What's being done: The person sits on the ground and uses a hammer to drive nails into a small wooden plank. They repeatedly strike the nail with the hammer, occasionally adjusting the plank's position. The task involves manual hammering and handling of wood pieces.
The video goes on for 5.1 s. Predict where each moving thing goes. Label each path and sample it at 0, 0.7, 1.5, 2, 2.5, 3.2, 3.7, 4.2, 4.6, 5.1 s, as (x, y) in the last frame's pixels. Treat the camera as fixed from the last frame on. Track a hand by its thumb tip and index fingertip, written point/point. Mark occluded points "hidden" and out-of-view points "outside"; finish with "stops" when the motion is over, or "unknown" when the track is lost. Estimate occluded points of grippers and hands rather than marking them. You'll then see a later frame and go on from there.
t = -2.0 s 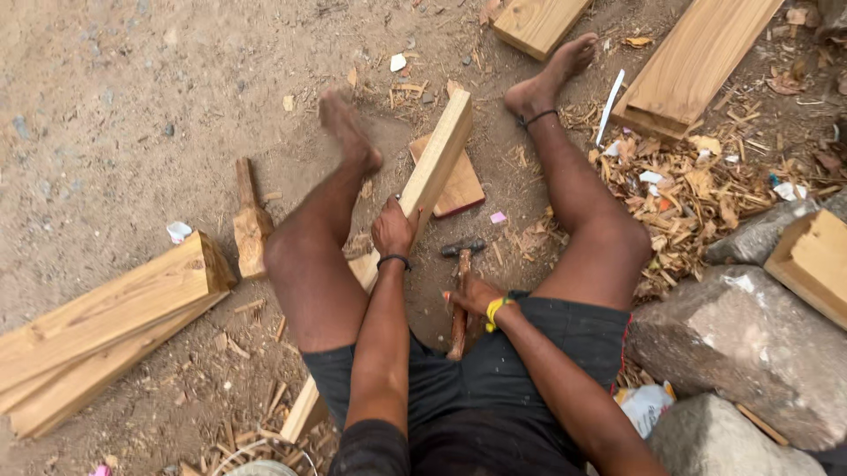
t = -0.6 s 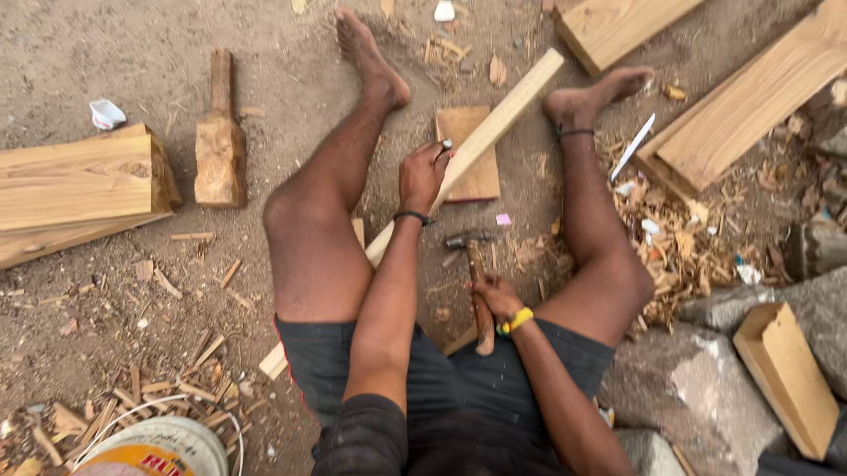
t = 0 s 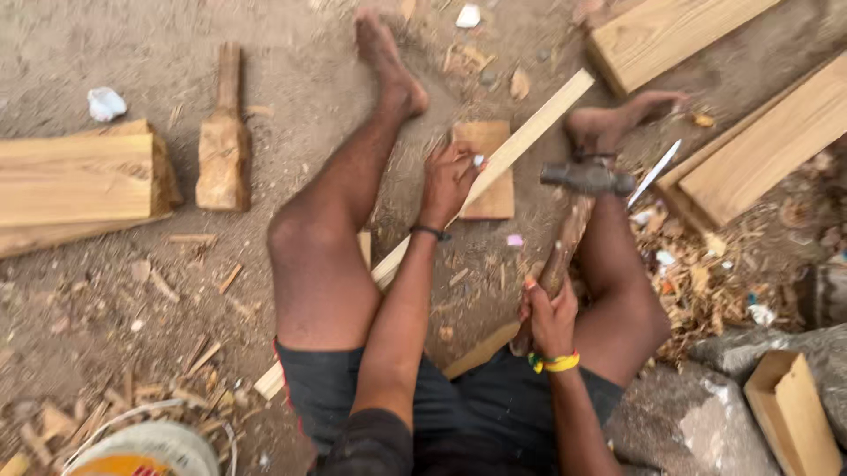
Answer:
steel hammer with wooden handle: (566, 241) (696, 186) (535, 210) (742, 282) (543, 221) (549, 211) (684, 230) (596, 188) (593, 190) (745, 251)
small metal punch: (475, 164) (484, 163) (481, 170) (484, 171) (485, 174) (494, 171) (468, 161) (479, 165) (479, 164) (488, 170)
left hand: (476, 165)/(474, 158) (488, 169)/(487, 162) (487, 173)/(487, 166) (487, 178)/(487, 171) (493, 177)/(492, 169) (494, 179)/(495, 171) (475, 167)/(473, 159) (482, 172)/(482, 162) (482, 173)/(482, 163) (487, 176)/(488, 168)
right hand: (531, 278)/(536, 270) (610, 242)/(630, 235) (537, 258)/(552, 248) (755, 274)/(743, 249) (543, 267)/(563, 254) (558, 251)/(582, 240) (585, 281)/(604, 271) (565, 235)/(585, 227) (562, 253)/(577, 245) (643, 243)/(659, 243)

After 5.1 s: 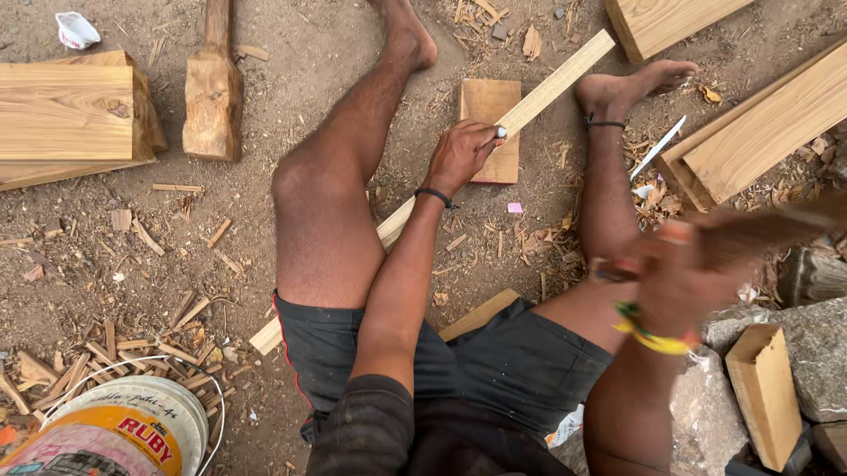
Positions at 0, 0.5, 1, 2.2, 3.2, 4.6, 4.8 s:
steel hammer with wooden handle: (768, 235) (598, 199) (778, 242) (533, 190) (537, 185) (654, 186) (780, 265)
small metal punch: (498, 135) (495, 140) (504, 138) (483, 153) (490, 142) (479, 135) (477, 136)
left hand: (496, 142)/(498, 133) (498, 148)/(498, 141) (503, 145)/(505, 138) (484, 149)/(487, 140) (493, 145)/(494, 136) (483, 140)/(483, 132) (481, 140)/(480, 133)
right hand: (663, 221)/(678, 222) (564, 254)/(575, 251) (686, 228)/(700, 227) (539, 238)/(559, 236) (543, 237)/(563, 230) (592, 249)/(605, 244) (695, 260)/(700, 247)

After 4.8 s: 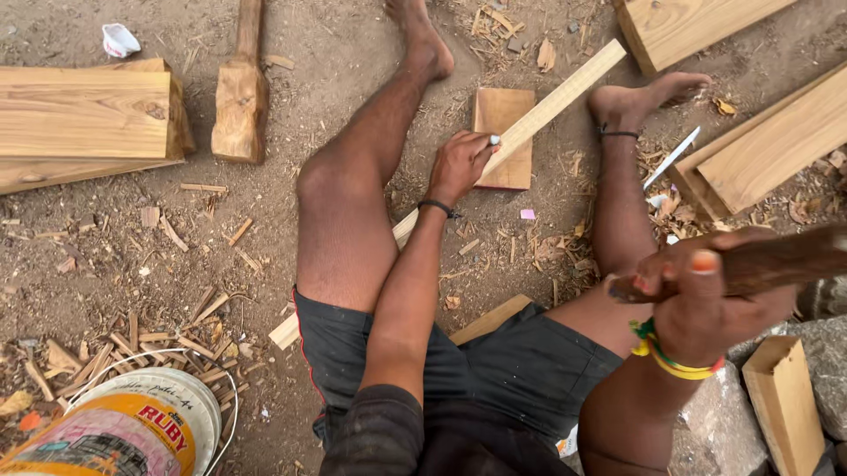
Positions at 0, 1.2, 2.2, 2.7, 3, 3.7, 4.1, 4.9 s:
steel hammer with wooden handle: (781, 262) (598, 167) (619, 172) (607, 176) (784, 258) (657, 192) (769, 262) (803, 318)
right hand: (700, 256)/(705, 245) (575, 224)/(599, 229) (575, 235)/(605, 225) (571, 241)/(578, 236) (719, 245)/(721, 232) (596, 258)/(603, 256) (686, 264)/(690, 246) (749, 305)/(757, 290)

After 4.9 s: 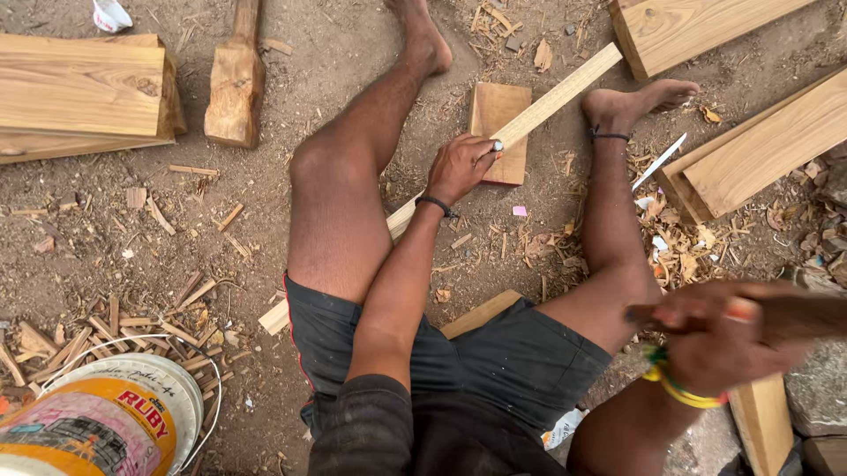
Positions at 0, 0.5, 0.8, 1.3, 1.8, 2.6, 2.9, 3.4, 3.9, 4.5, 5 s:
steel hammer with wooden handle: (794, 317) (548, 203) (617, 216) (743, 249) (597, 187) (545, 194) (624, 207) (743, 235) (533, 260) (488, 272) (488, 272)
small metal punch: (494, 148) (499, 156) (480, 133) (482, 144) (481, 148) (493, 139) (494, 135) (494, 137) (502, 144) (558, 254) (550, 241)
left hand: (495, 156)/(496, 151) (499, 154)/(502, 148) (485, 140)/(483, 132) (484, 150)/(483, 143) (481, 150)/(482, 141) (492, 141)/(494, 130) (493, 144)/(493, 137) (494, 144)/(496, 138) (511, 149)/(510, 139) (548, 258)/(564, 249) (547, 260)/(564, 236)
right hand: (742, 303)/(750, 289) (544, 254)/(563, 236) (577, 268)/(588, 262) (699, 258)/(703, 240) (562, 249)/(574, 247) (544, 237)/(562, 232) (584, 264)/(592, 262) (659, 230)/(665, 217) (522, 281)/(516, 273) (543, 244)/(527, 225) (569, 226)/(545, 219)

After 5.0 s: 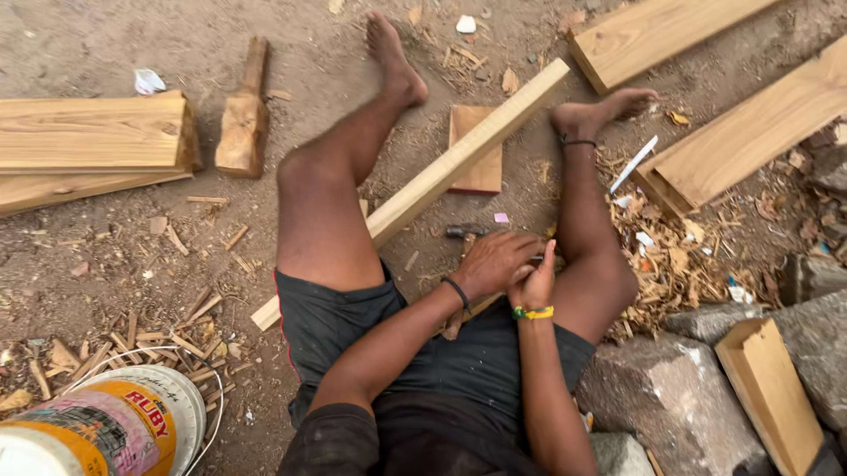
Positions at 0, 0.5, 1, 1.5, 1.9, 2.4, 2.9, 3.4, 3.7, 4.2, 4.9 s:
long pale wooden plank: (421, 189) (421, 189) (421, 189) (385, 144) (420, 73) (439, 71) (444, 119) (423, 170) (565, 10) (546, 69) (424, 208)
small metal punch: (535, 259) (556, 272) (532, 265) (652, 194) (590, 89) (545, 83) (613, 108) (575, 137) (667, 94) (629, 194) (593, 288)
left hand: (530, 271)/(541, 246) (268, 169)/(233, 145) (512, 140)/(505, 123) (237, 160)/(220, 129) (327, 0)/outside (418, 126)/(466, 108) (330, 229)/(234, 204) (477, 239)/(463, 223) (575, 175)/(511, 113) (618, 106)/(642, 12) (452, 202)/(441, 161)
right hand: (554, 248)/(530, 244) (545, 258)/(536, 259) (530, 249)/(512, 257) (656, 171)/(624, 169) (587, 65)/(575, 58) (533, 67)/(519, 91) (607, 88)/(590, 102) (574, 118)/(554, 133) (680, 67)/(637, 81) (504, 99)/(495, 86) (582, 269)/(568, 270)

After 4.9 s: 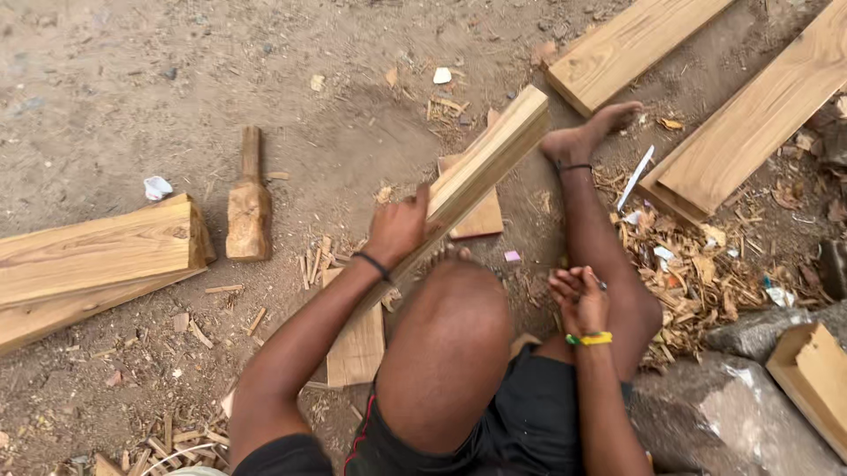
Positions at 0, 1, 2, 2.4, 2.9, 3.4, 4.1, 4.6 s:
long pale wooden plank: (413, 231) (369, 229) (371, 272) (378, 285) (398, 273) stops
steel hammer with wooden handle: (488, 317) (488, 317) (488, 317) (488, 317) (488, 317) (488, 317) (488, 317) (488, 292)
small metal punch: (597, 283) (539, 279) (533, 277) (528, 280) (499, 283) (484, 270) (471, 258) (499, 334)
left hand: (438, 224)/(420, 185) (342, 300)/(313, 286) (303, 395)/(282, 373) (286, 366)/(267, 336) (459, 270)/(443, 251) (486, 280)/(481, 261) (476, 265)/(479, 246) (501, 345)/(499, 335)
right hand: (582, 265)/(569, 269) (530, 274)/(524, 278) (522, 273)/(517, 274) (511, 279)/(513, 285) (512, 261)/(492, 261) (489, 253)/(473, 247) (490, 244)/(464, 244) (472, 290)/(485, 287)

